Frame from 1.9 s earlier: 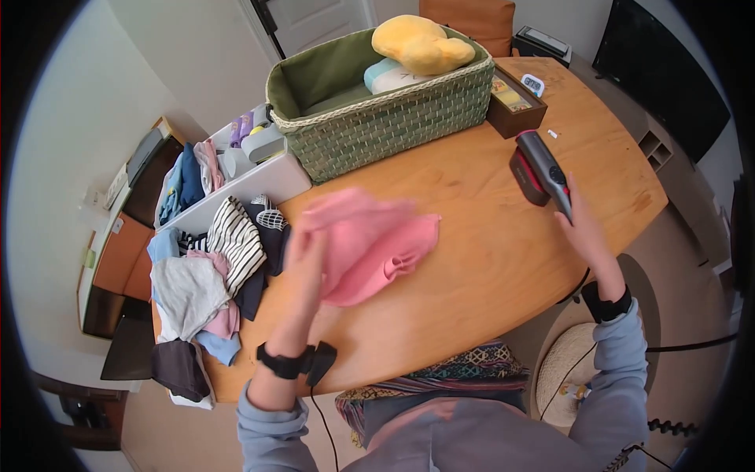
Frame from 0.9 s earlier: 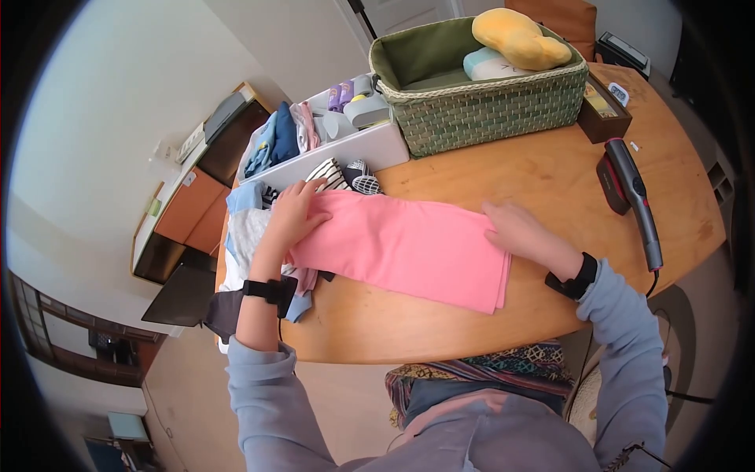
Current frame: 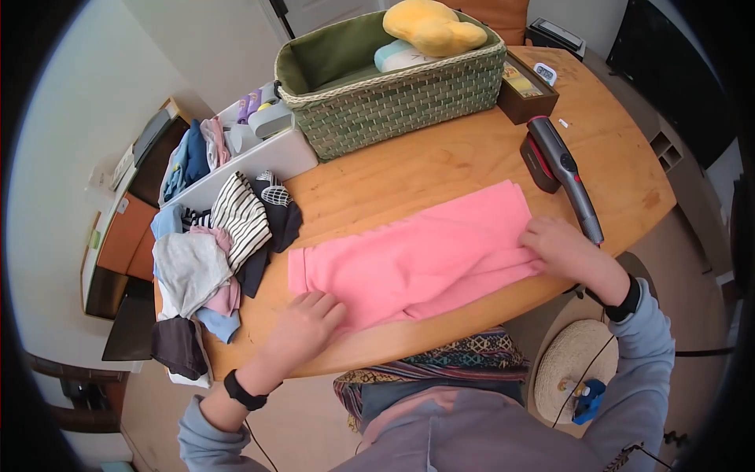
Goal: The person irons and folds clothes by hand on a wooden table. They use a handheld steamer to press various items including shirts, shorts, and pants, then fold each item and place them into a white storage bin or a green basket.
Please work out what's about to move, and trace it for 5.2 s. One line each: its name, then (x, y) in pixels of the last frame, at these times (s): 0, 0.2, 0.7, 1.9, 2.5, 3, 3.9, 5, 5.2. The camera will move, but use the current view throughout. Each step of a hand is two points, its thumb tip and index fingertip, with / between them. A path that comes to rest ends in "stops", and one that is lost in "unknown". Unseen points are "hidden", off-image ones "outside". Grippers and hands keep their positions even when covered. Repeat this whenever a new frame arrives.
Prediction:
bright pink shirt: (415, 260) (416, 257) (427, 257) (434, 253) (452, 230) (467, 223) (407, 244) (436, 228) (426, 234)
gray and pink handheld steamer: (557, 164) (557, 164) (557, 164) (560, 163) (562, 151) (428, 216) (440, 230) (384, 246) (386, 257)
left hand: (342, 326)/(336, 314) (355, 328)/(349, 309) (300, 267)/(309, 257) (360, 321)/(372, 284) (417, 290)/(420, 255) (351, 228)/(340, 221) (350, 242)/(345, 224) (343, 245)/(341, 225) (343, 246)/(340, 225)
right hand: (537, 261)/(528, 245) (527, 267)/(522, 250) (540, 207)/(539, 198) (583, 195)/(590, 151) (569, 187)/(570, 181) (450, 283)/(444, 247) (453, 284)/(457, 277) (414, 297)/(406, 286) (411, 303)/(401, 296)

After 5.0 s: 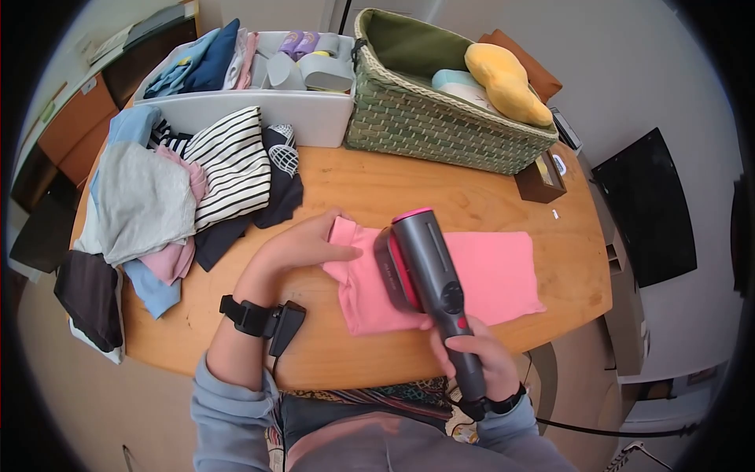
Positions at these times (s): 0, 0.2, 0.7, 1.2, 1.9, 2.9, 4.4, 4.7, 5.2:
bright pink shirt: (462, 274) (450, 275) (447, 277) (445, 276) (459, 272) (416, 265) (438, 272) (436, 272) (421, 274)
gray and pink handheld steamer: (433, 281) (418, 288) (413, 287) (411, 287) (429, 281) (500, 256) (546, 263) (523, 252) (473, 264)
left hand: (358, 255)/(352, 228) (356, 255)/(349, 227) (356, 252)/(352, 229) (356, 253)/(352, 229) (356, 255)/(354, 231) (342, 229)/(342, 211) (350, 260)/(344, 193) stops
right hand: (453, 340)/(430, 324) (432, 342)/(408, 329) (435, 340)/(397, 334) (430, 341)/(393, 335) (444, 342)/(446, 314) (521, 300)/(530, 284) (553, 300)/(562, 295) (532, 296)/(547, 280) (496, 309)/(504, 290)

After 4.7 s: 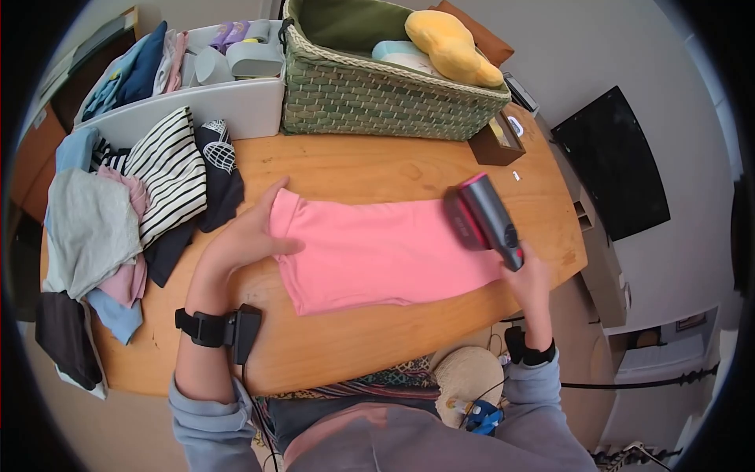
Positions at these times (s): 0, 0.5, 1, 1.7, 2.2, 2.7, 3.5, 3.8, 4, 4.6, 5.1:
bright pink shirt: (392, 251) (377, 255) (385, 252) (387, 238) (380, 229) (414, 226) (451, 237) (433, 253) (429, 252) (414, 249) (424, 260)
gray and pink handheld steamer: (486, 218) (433, 237) (487, 214) (531, 216) (527, 223) stops
left hand: (298, 250)/(284, 182) (295, 249)/(282, 181) (295, 250)/(283, 178) (287, 207)/(268, 164) (272, 191)/(248, 158) (373, 168)/(346, 110) (399, 282)/(433, 250) (354, 264)/(392, 248) (364, 269)/(392, 226) (347, 266)/(356, 210) (341, 277)/(368, 226)
right hand: (501, 263)/(515, 244) (464, 281)/(470, 260) (503, 254)/(512, 240) (541, 251)/(556, 233) (429, 281)/(417, 244) (367, 307)/(363, 260) (465, 288)/(467, 272) (462, 296)/(467, 284) (456, 281)/(461, 270) (447, 230)/(452, 221) (464, 259)/(470, 244)

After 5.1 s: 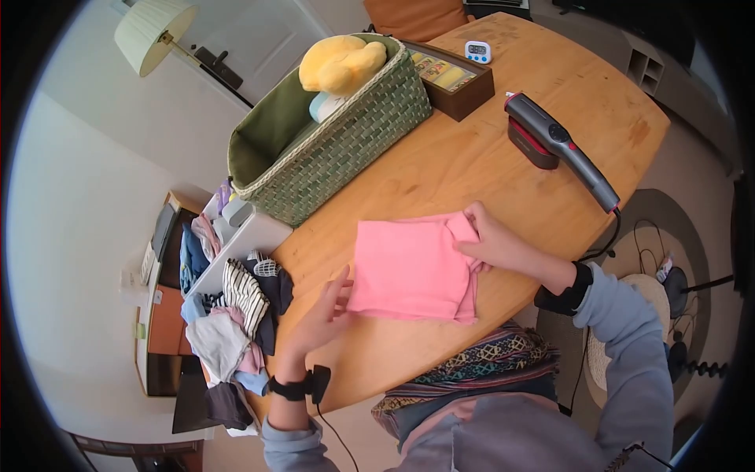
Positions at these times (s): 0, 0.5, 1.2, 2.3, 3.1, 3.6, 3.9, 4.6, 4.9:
bright pink shirt: (413, 267) (404, 275) (325, 361) (282, 360) (228, 398) (221, 404) (224, 405) (229, 404) (231, 406)
left hand: (349, 312)/(349, 268) (365, 271)/(358, 258) (291, 367)/(290, 355) (285, 374)/(286, 354) (220, 412)/(212, 406) (211, 418)/(202, 412) (213, 420)/(204, 413) (204, 405)/(201, 402) (204, 414)/(203, 414)
right hand: (457, 243)/(466, 220) (451, 243)/(453, 221) (351, 318)/(332, 286) (289, 340)/(275, 314) (314, 331)/(306, 308) (315, 330)/(310, 310) (317, 328)/(310, 309) (319, 330)/(312, 314) (320, 329)/(313, 316)

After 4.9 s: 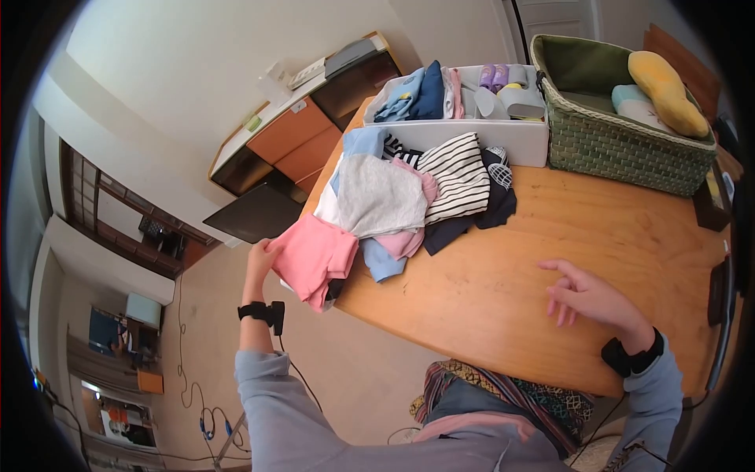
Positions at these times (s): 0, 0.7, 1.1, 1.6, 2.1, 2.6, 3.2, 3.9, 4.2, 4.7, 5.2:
light gray sleeveless top: (380, 196) (380, 196) (380, 196) (380, 196) (382, 197) (380, 194) (586, 286) (562, 292) (559, 291) (564, 299) (582, 296)
left hand: (278, 245)/(274, 243) (274, 257)/(273, 258) (333, 252)/(319, 228) (316, 253)/(311, 238) (360, 208)/(340, 183) (358, 176)/(354, 166) (541, 263)/(534, 205) (565, 274)/(569, 250) (478, 282)/(478, 265) (546, 278)/(572, 252) (491, 266)/(494, 243)

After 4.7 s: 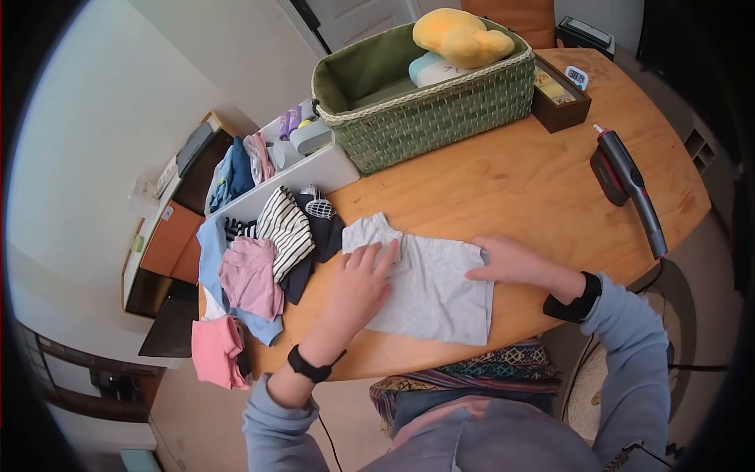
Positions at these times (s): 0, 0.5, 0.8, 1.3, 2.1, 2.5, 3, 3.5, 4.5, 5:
gray and pink handheld steamer: (623, 178) (623, 178) (623, 178) (623, 178) (624, 179) (506, 179) (397, 246) (396, 245) (460, 225) (502, 214)
light gray sleeveless top: (422, 283) (443, 271) (445, 270) (479, 246) (471, 251) (459, 257) (479, 239) (479, 238) (449, 257) (465, 254)
left hand: (384, 279)/(393, 245) (333, 292)/(330, 271) (334, 291)/(336, 284) (364, 256)/(351, 251) (371, 246)/(374, 231) (365, 237)/(374, 229) (364, 245)/(364, 228) (368, 250)/(371, 216) (368, 249)/(376, 224) (372, 248)/(381, 228)
right hand: (469, 276)/(473, 255) (522, 228)/(516, 212) (520, 220)/(518, 205) (594, 185)/(596, 165) (625, 196)/(627, 202) (517, 220)/(518, 216) (401, 293)/(407, 280) (403, 285)/(401, 287) (463, 260)/(463, 267) (507, 248)/(504, 252)

